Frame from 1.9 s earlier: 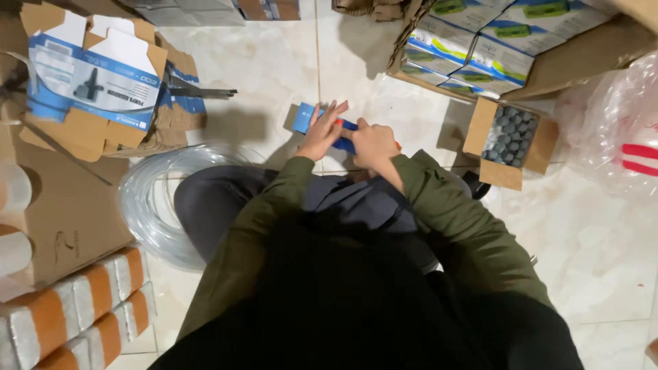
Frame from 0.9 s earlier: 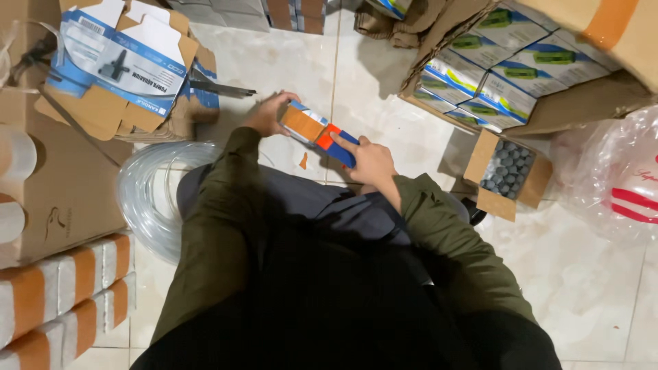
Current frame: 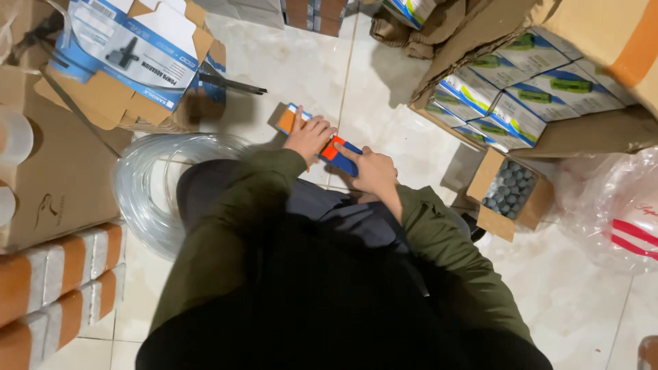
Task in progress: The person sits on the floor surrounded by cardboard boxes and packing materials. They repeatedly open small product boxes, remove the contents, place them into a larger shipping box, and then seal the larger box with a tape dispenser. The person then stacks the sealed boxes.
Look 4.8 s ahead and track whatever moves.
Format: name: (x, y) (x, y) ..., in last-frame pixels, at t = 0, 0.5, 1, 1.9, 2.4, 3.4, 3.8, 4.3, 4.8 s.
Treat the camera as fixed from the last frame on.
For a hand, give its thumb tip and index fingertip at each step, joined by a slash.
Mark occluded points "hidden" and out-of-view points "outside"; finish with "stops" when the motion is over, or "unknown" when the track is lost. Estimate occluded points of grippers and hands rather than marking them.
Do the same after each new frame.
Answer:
blue and orange tape dispenser: (342, 155) (341, 155) (342, 154) (366, 130) (415, 162) (418, 157) stops
blue box with brown tape: (296, 123) (306, 130) (309, 135) (299, 127) (300, 137) (359, 119) (358, 79) outside outside
left hand: (314, 161)/(334, 131) (290, 147)/(301, 109) (306, 159)/(317, 115) (316, 155)/(327, 119) (308, 159)/(303, 159) (319, 141)/(301, 107) (322, 137)/(312, 108) (326, 134)/(323, 112) (326, 135)/(325, 116)
right hand: (351, 179)/(335, 144) (349, 180)/(336, 146) (349, 179)/(339, 143) (373, 154)/(361, 123) (402, 156)/(414, 129) (337, 141)/(380, 130) (345, 106)/(361, 79) (372, 25)/outside (394, 20)/(397, 3)

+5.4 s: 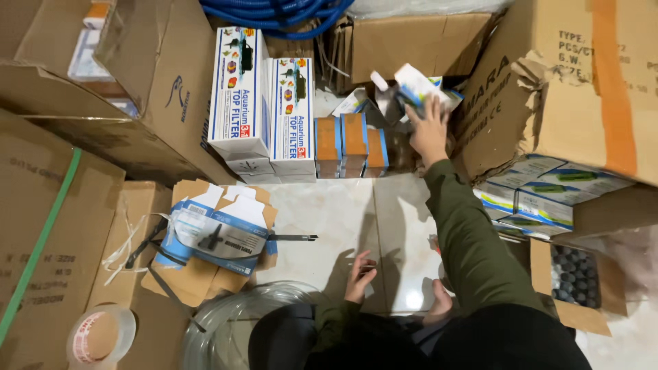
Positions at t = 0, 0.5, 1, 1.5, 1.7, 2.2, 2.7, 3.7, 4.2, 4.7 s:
blue folding aquarium pump box: (216, 238) (216, 238) (213, 232) (218, 230) (261, 273) (408, 354) outside outside (464, 326) (383, 260)
empty white and green box: (419, 87) (419, 112) stops
empty white and green box: (448, 100) (441, 128) (441, 128) (441, 128) (441, 128) hidden hidden hidden hidden hidden
left hand: (374, 269)/(370, 253) (370, 270)/(362, 253) (293, 237)/(274, 221) (261, 265)/(242, 236) (223, 327)/(237, 302) (351, 356)/(349, 325) outside/(401, 343) outside/(416, 365) outside/(407, 323) (358, 317)/(324, 295)
right hand: (422, 133)/(406, 105) (398, 233)/(390, 216) (400, 320)/(394, 309) (402, 329)/(396, 321) (400, 325)/(398, 310) outside/(454, 332) outside/(458, 368) outside (455, 358)/(465, 333) (391, 297)/(392, 293)

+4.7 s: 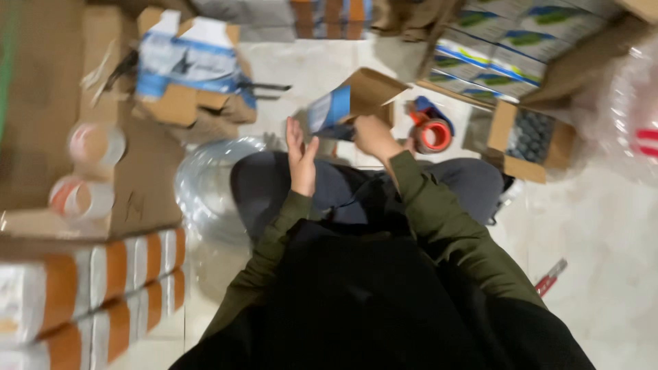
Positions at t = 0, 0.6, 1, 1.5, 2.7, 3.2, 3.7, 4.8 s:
short piece of clear tubing: hidden (217, 158) (257, 151) (247, 154) (390, 163) (413, 175) (436, 168) (366, 160)
left hand: (316, 138)/(287, 119) (232, 160)/(230, 157) (238, 160)/(234, 167) (164, 152)/(168, 174) (389, 159)/(390, 156) (420, 192)/(417, 195) (445, 177)/(447, 159) (362, 150)/(364, 148)
right hand: (356, 140)/(358, 137) (357, 146)/(350, 132) (326, 167)/(319, 152) (345, 165)/(343, 173) (402, 163)/(399, 166) (416, 176)/(421, 168) (440, 162)/(431, 188) (540, 146)/(542, 143)

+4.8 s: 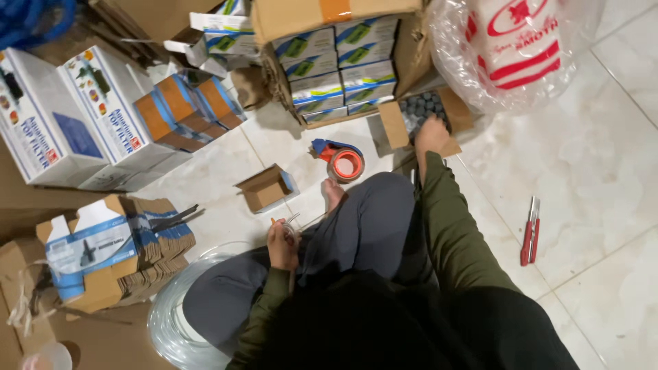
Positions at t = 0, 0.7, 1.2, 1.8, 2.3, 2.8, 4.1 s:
blue folding aquarium pump box: (267, 189) (267, 189) (262, 192) (269, 189) (268, 192) (264, 195) (262, 203)
short piece of clear tubing: (289, 229) (271, 204) (256, 208) (263, 201) hidden hidden hidden
left hand: (279, 223)/(282, 219) (258, 199)/(262, 198) (260, 202)/(263, 200) (272, 195)/(274, 192) (263, 196)/(264, 193) (245, 217)/(241, 207) (256, 215)/(238, 209)
right hand: (430, 125)/(431, 121) (255, 208)/(250, 202) (248, 223)/(247, 201) (263, 215)/(259, 209) (265, 205)/(265, 206) (265, 201)/(260, 194) (257, 216)/(260, 214)

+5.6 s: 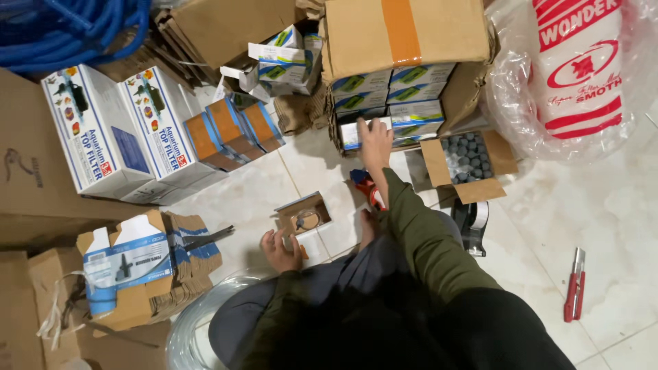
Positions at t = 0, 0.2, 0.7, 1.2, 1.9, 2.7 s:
white and green air pump box: (365, 133) (352, 133) (327, 280) (289, 321) (264, 333) (277, 340)
left hand: (291, 235)/(283, 230) (300, 237)/(284, 228) (337, 306)/(314, 250) (313, 333)/(272, 285) (280, 333)/(239, 315) (308, 360)/(274, 305)
right hand: (362, 153)/(361, 121) (357, 153)/(372, 122) (360, 289)/(338, 247) (307, 322)/(326, 297) (327, 339)/(284, 337) (300, 350)/(288, 313)

